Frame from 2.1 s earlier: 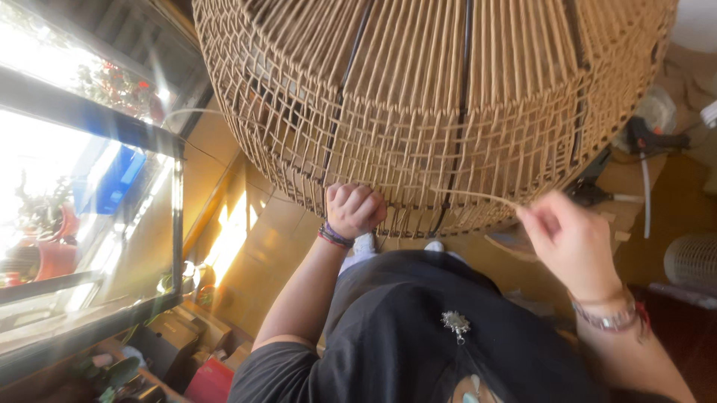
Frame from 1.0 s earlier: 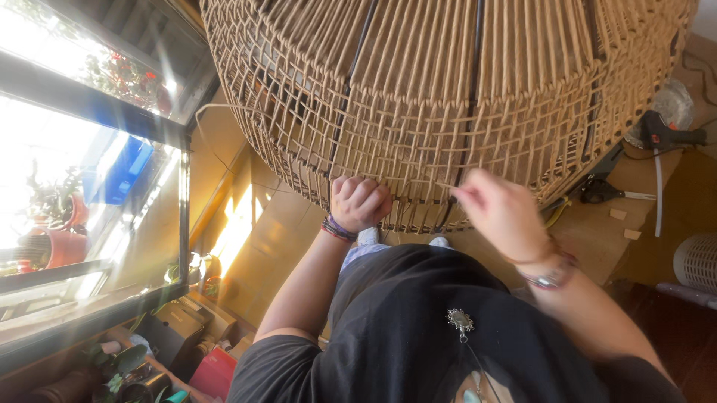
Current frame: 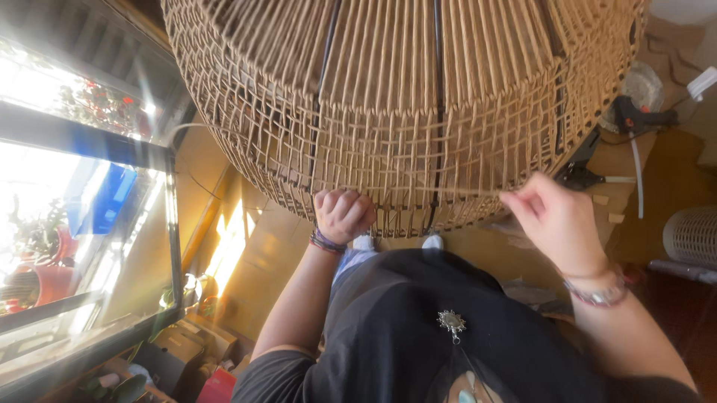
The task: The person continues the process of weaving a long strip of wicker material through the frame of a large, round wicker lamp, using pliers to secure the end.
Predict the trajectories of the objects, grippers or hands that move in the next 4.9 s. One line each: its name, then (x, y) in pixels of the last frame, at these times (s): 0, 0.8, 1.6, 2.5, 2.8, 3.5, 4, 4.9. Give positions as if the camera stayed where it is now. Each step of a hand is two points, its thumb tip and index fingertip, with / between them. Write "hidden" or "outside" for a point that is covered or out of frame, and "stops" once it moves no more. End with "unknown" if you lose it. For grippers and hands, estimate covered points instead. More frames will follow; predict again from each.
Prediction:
large round wicker lamp: (403, 95) (409, 99) (409, 103) (409, 106) (406, 108) (411, 97) (407, 105) (393, 109)
long wicker strip: (476, 193) (425, 189) (455, 190) (444, 191) (421, 190) (480, 190) (441, 196) (442, 192)
left hand: (365, 201)/(366, 201) (368, 202)/(365, 203) (371, 201)/(369, 201) (368, 200)/(366, 200) (362, 197)/(363, 202) (366, 200)/(367, 203) (363, 200)/(361, 196) (274, 163)/(260, 158)
right hand: (502, 200)/(523, 211) (432, 190)/(441, 195) (477, 198)/(496, 210) (472, 196)/(491, 205) (421, 199)/(442, 205) (499, 202)/(517, 212) (441, 211)/(453, 190) (477, 197)/(502, 206)

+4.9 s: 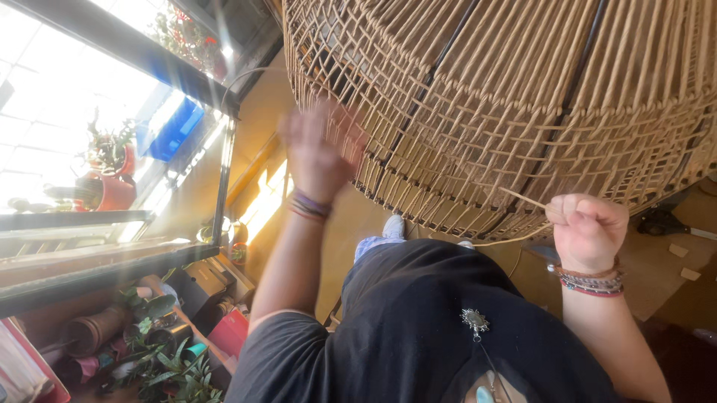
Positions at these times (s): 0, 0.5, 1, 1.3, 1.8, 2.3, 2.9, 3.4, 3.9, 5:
large round wicker lamp: (499, 101) (513, 103) (520, 103) (524, 100) (511, 99) (496, 96) (496, 96) (500, 103) (479, 106) (479, 106)
long wicker strip: (527, 199) (551, 204) (576, 215) (508, 189) (534, 202) (502, 193) (526, 202) (574, 205) (519, 199) (532, 202)
left hand: (359, 131)/(347, 122) (451, 202)/(442, 195) (450, 201)/(439, 194) (447, 193)/(440, 190) (449, 197)/(442, 191) (315, 106)/(293, 93) (376, 149)/(369, 133) (444, 197)/(430, 186) (361, 165)/(362, 153) (294, 132)/(330, 113)
right hand: (568, 214)/(593, 229) (586, 213)/(599, 239) (619, 229)/(623, 250) (512, 193)/(520, 198) (563, 218)/(559, 217) (507, 196)/(518, 202) (551, 214)/(574, 236) (619, 209)/(657, 251) (528, 208)/(547, 217) (545, 202)/(578, 232)

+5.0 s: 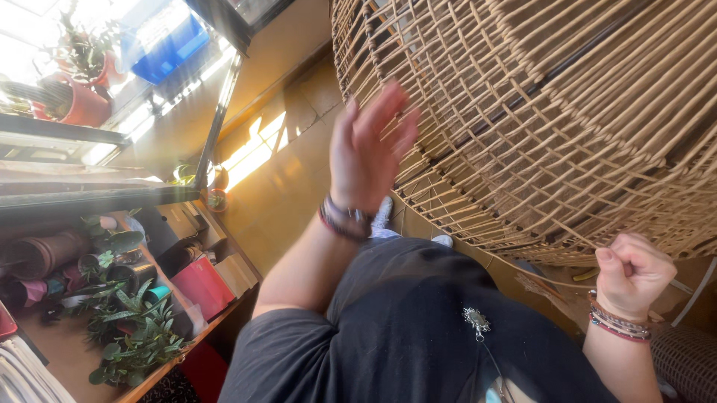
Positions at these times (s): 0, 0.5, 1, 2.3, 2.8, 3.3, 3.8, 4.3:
large round wicker lamp: (538, 118) (538, 118) (538, 118) (556, 125) (577, 50) (556, 20) (626, 49) (597, 61)
long wicker strip: (583, 238) (571, 230) (562, 229) (433, 162) stops
left hand: (355, 102)/(396, 88) (414, 140)/(444, 131) (404, 172)/(440, 153) (485, 215)/(495, 192) (466, 209)/(462, 197) (448, 193)/(449, 194) (397, 36)/(403, 23) outside
right hand: (598, 244)/(620, 279) (598, 245)/(624, 280) (602, 243)/(630, 279) (620, 239)/(623, 230) (686, 111)/outside outside outside outside

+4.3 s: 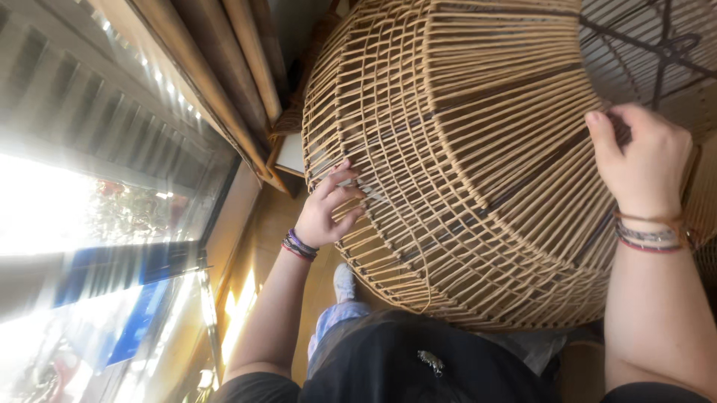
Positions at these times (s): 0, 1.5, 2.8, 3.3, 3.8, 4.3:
large round wicker lamp: (510, 157) (491, 183) stops
long wicker strip: (423, 269) (506, 318) (525, 328) (503, 329) (486, 337) (477, 349)
left hand: (361, 208)/(362, 197) (532, 372)/(536, 360) (385, 307)/(380, 309) (428, 334)/(434, 324) outside/(514, 353) outside
right hand: (592, 114)/(606, 118) (618, 400)/(607, 393) outside outside outside outside

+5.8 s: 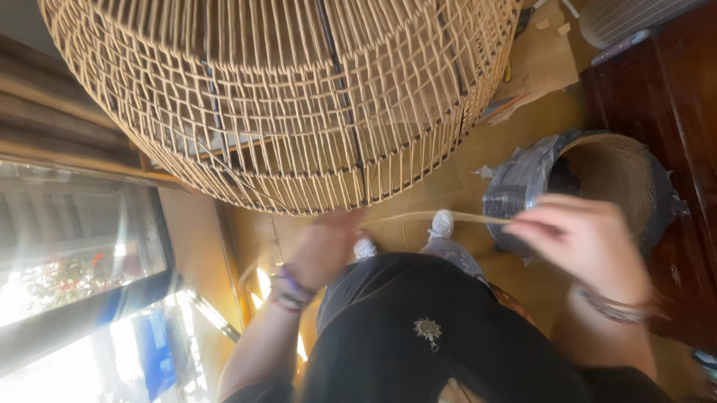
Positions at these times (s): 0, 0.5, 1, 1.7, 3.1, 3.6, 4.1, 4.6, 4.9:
long wicker strip: (437, 215) (509, 187) (533, 162) (540, 165) (535, 75) (488, 124) (425, 190) (255, 225) (233, 209)
yellow and black pliers: hidden (501, 67) (501, 67) (501, 67) (501, 67) (535, 69) (481, 201) (374, 233) (329, 213)
left hand: (364, 234)/(367, 210) (511, 237)/(505, 185) (463, 214)/(460, 186) (510, 186)/(512, 172) (532, 80)/(531, 87) (526, 79)/(528, 83) (420, 198)/(431, 194) (284, 254)/(301, 263) (199, 238)/(204, 239)
right hand: (509, 229)/(514, 229) (511, 204)/(514, 205) (603, 143)/(599, 148) (564, 155)/(560, 161) (511, 71)/(513, 74) (534, 80)/(547, 82) (496, 204)/(494, 191) (406, 246)/(392, 260) (359, 236)/(341, 239)

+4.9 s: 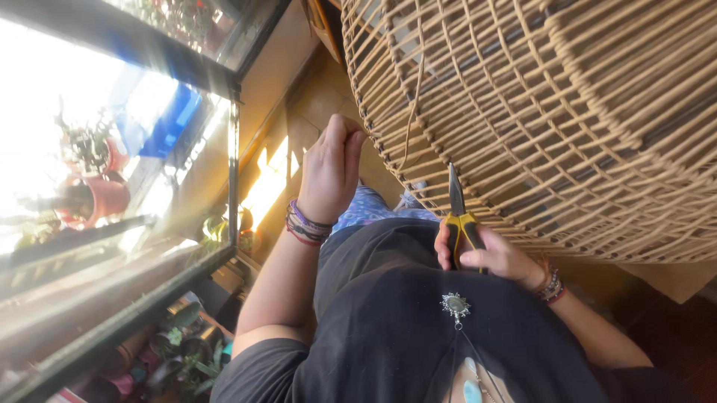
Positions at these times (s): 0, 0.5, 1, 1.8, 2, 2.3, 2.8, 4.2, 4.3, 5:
long wicker strip: (408, 140) (411, 92) (414, 80) (426, 151) (437, 115) (438, 113) (442, 165) (420, 63) (421, 64) (418, 81)
yellow and black pliers: (460, 221) (410, 180) (394, 145) (418, 210) (423, 193) (420, 174) (431, 237) (443, 192) (443, 201) (463, 222)
left hand: (358, 132)/(359, 135) (415, 72)/(413, 65) (414, 77)/(402, 75) (432, 137)/(456, 124) (438, 108)/(424, 112) (438, 109)/(427, 107) (436, 143)/(456, 124) (448, 152)/(440, 130) (449, 148)/(444, 130) (476, 163)/(459, 159)
right hand: (458, 260)/(436, 240) (385, 204)/(378, 186) (364, 177)/(372, 150) (402, 236)/(425, 218) (392, 216)/(398, 203) (393, 208)/(398, 183) (410, 260)/(436, 245) (423, 223)/(422, 210) (418, 234)/(437, 227) (448, 261)/(436, 237)

